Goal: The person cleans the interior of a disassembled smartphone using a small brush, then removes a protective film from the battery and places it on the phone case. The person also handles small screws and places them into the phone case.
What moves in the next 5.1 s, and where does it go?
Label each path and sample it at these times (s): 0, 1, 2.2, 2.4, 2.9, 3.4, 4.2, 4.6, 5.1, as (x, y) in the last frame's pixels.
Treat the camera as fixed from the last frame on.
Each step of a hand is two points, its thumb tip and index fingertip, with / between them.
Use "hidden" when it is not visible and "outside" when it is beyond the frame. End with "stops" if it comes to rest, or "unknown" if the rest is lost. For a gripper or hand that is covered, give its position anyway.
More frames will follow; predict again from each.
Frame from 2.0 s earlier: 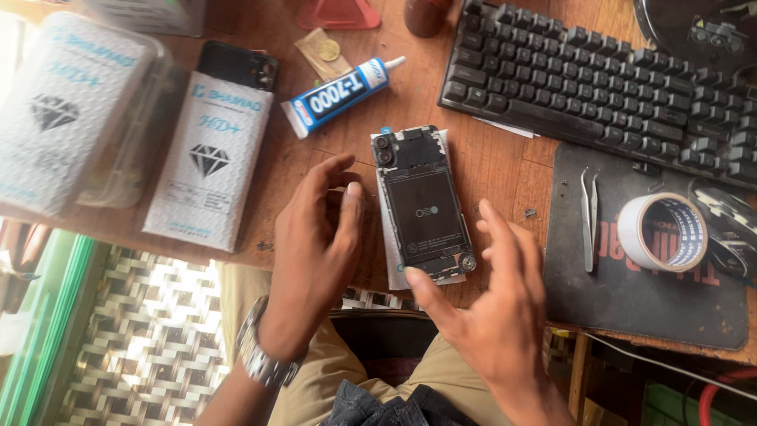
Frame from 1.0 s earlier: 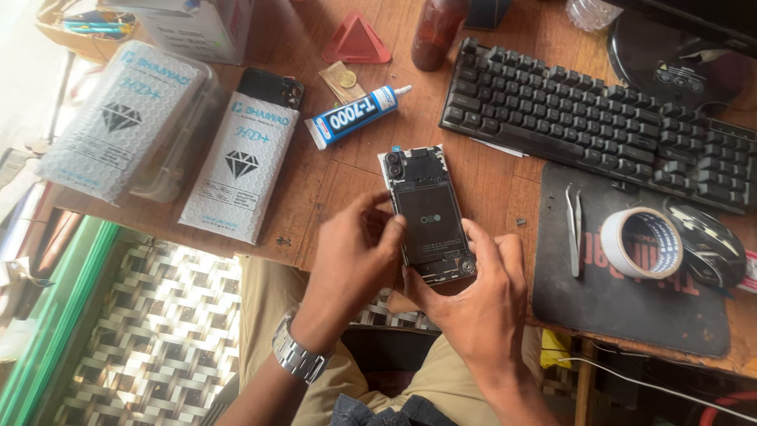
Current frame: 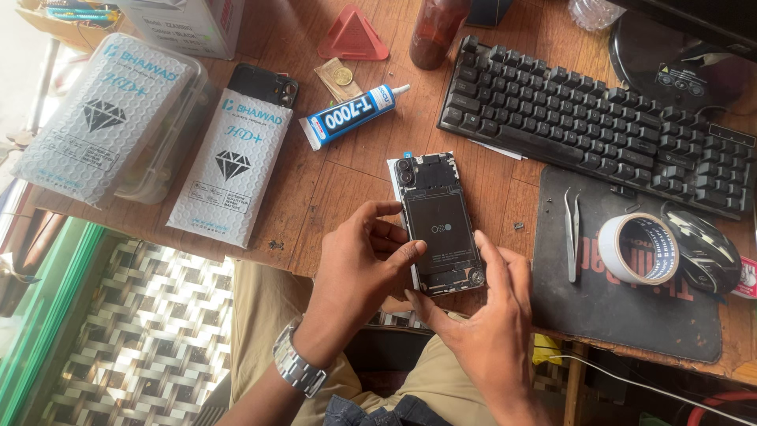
black smartphone with back removed: (439, 224) (455, 231) (448, 234) (447, 234) (457, 258) (469, 277) (474, 280) (471, 278) (430, 244)
left hand: (421, 248)/(400, 212) (452, 283)/(437, 214) (462, 300)/(425, 204) (459, 301)/(425, 205) (444, 255)/(438, 213) (459, 279)/(452, 228) (461, 281)/(455, 231) (453, 274)/(452, 234) (413, 237)/(408, 206)
right hand: (412, 296)/(483, 235) (482, 290)/(480, 256) (472, 298)/(470, 266) (472, 298)/(469, 267) (488, 293)/(480, 274) (479, 252)/(489, 244) (464, 251)/(468, 230) (499, 246)/(484, 224) (619, 267)/(618, 246)

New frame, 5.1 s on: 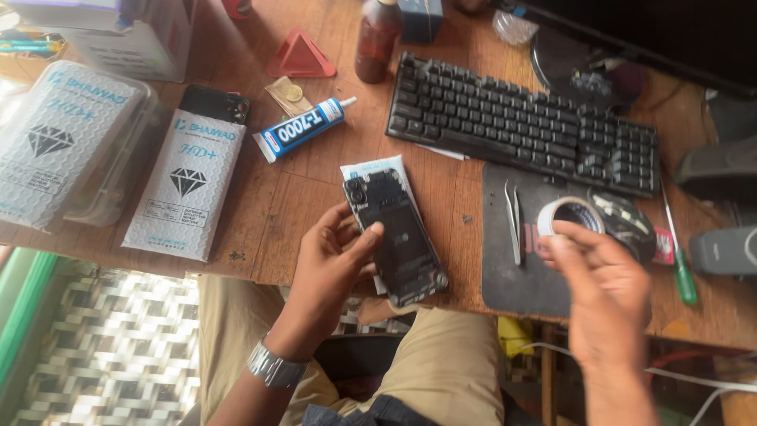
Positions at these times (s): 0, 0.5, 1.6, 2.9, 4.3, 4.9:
black smartphone with back removed: (396, 238) (429, 224) (410, 227) stops
small brush with green handle: hidden hidden hidden hidden (357, 367) (402, 331)
shiny metal pry blade with blue end: hidden hidden hidden hidden (272, 341) (258, 326)
left hand: (379, 228)/(373, 203) (408, 213)/(389, 198) (310, 277)/(301, 268) outside (248, 360)/(235, 341) (278, 319)/(273, 299)
right hand: (557, 243)/(556, 225) (550, 367)/(550, 348) (411, 348)/(412, 332) (375, 373)/(348, 353) (371, 422)/(359, 405) (366, 400)/(366, 397)

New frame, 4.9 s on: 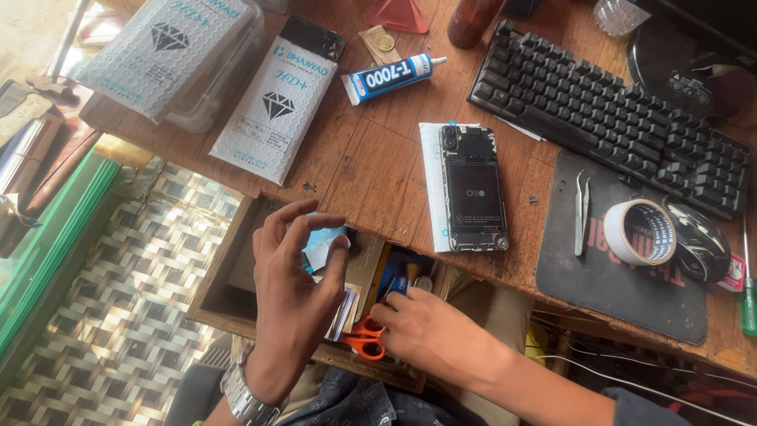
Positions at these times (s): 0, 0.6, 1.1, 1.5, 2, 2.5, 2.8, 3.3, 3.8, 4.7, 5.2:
small brush with green handle: (455, 281) (529, 242) (595, 228) (560, 239) (569, 229) (595, 216) (575, 229) (579, 218) (558, 232) (582, 224) (584, 213)
left hand: (343, 244)/(340, 225) (472, 188)/(468, 137) (467, 189)/(462, 137) stops
right hand: (403, 344)/(402, 342) (537, 254)/(537, 238) (593, 230)/(588, 221) (574, 242)/(567, 236) (574, 227)/(568, 220) (591, 212)/(586, 206) (577, 223)/(569, 224) (587, 221)/(578, 215) (571, 231)/(559, 226) (588, 220)/(581, 216) (588, 217)/(582, 211)

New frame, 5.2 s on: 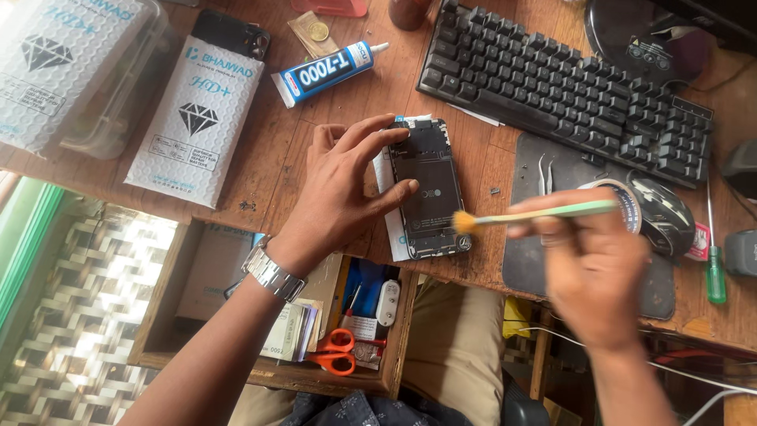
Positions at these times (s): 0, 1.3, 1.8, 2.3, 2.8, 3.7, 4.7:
black smartphone with back removed: (428, 189) (429, 190) (432, 188) (433, 188) (403, 176) stops
small brush with green handle: (535, 214) (532, 226) (530, 294) (537, 280) (521, 268) (500, 263) (484, 270)
left hand: (411, 194)/(399, 137) (412, 194)/(400, 137) (415, 194)/(405, 140) (388, 265)/(483, 200) (395, 252)/(447, 175) (394, 249)/(445, 171) (396, 248)/(447, 168)
right hand: (539, 218)/(532, 213) (537, 222)/(528, 217) (542, 299)/(560, 293) (542, 295)/(547, 275) (523, 282)/(527, 262) (501, 280)/(499, 259) (485, 285)/(481, 268)

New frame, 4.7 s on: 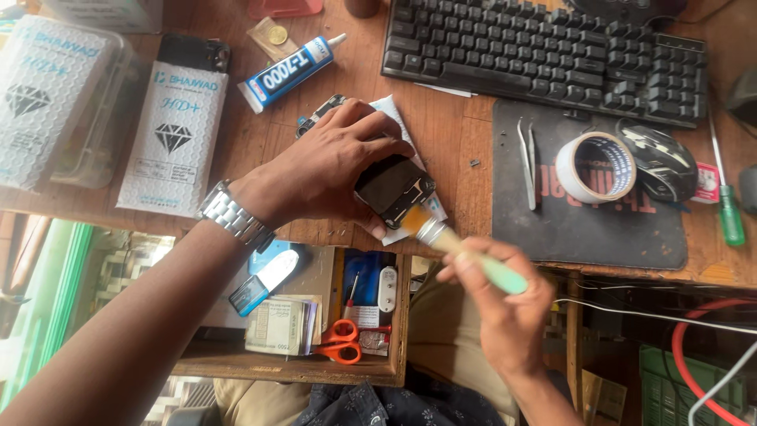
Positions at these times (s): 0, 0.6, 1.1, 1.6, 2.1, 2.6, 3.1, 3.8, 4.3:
black smartphone with back removed: (367, 163) (381, 169) (381, 180) (390, 184) (397, 200) (402, 197) (400, 190) (404, 192) (401, 202)
small brush with green handle: (464, 250) (548, 232) (608, 209) (561, 217) (557, 236) (545, 244) (581, 229) (575, 224) (584, 210)
left hand: (374, 240)/(412, 153) (386, 238)/(401, 138) (386, 261)/(415, 151) (387, 264)/(420, 148) (392, 266)/(430, 162) (394, 267)/(430, 163) (397, 269)/(430, 151) (397, 265)/(426, 151) (393, 284)/(436, 164)
right hand: (466, 264)/(462, 248) (557, 245)/(561, 231) (568, 212)/(594, 193) (497, 209)/(514, 196) (500, 229)/(510, 218) (489, 239)/(507, 228) (522, 231)/(530, 216) (524, 227)/(523, 218) (533, 209)/(544, 192)

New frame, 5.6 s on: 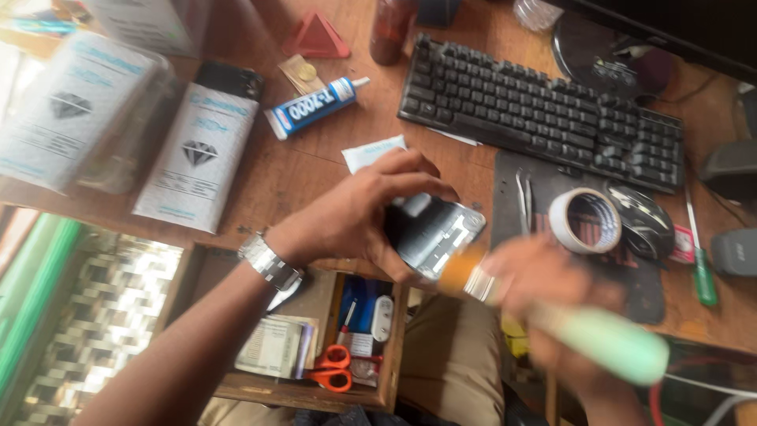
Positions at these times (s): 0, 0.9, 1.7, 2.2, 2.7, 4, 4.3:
small brush with green handle: (550, 316) (527, 332) (562, 301) (571, 259) (562, 268) (522, 289) (604, 263)
left hand: (410, 288)/(450, 197) (407, 292)/(452, 196) (423, 286)/(455, 193) (429, 285)/(453, 189) (428, 282)/(449, 186) (419, 279)/(452, 188) (415, 290)/(451, 194)
right hand: (519, 290)/(512, 295) (478, 302)/(489, 299) (517, 293)/(527, 283) (524, 258)/(531, 252) (518, 257)/(526, 248) (483, 290)/(484, 274) (575, 255)/(575, 252)

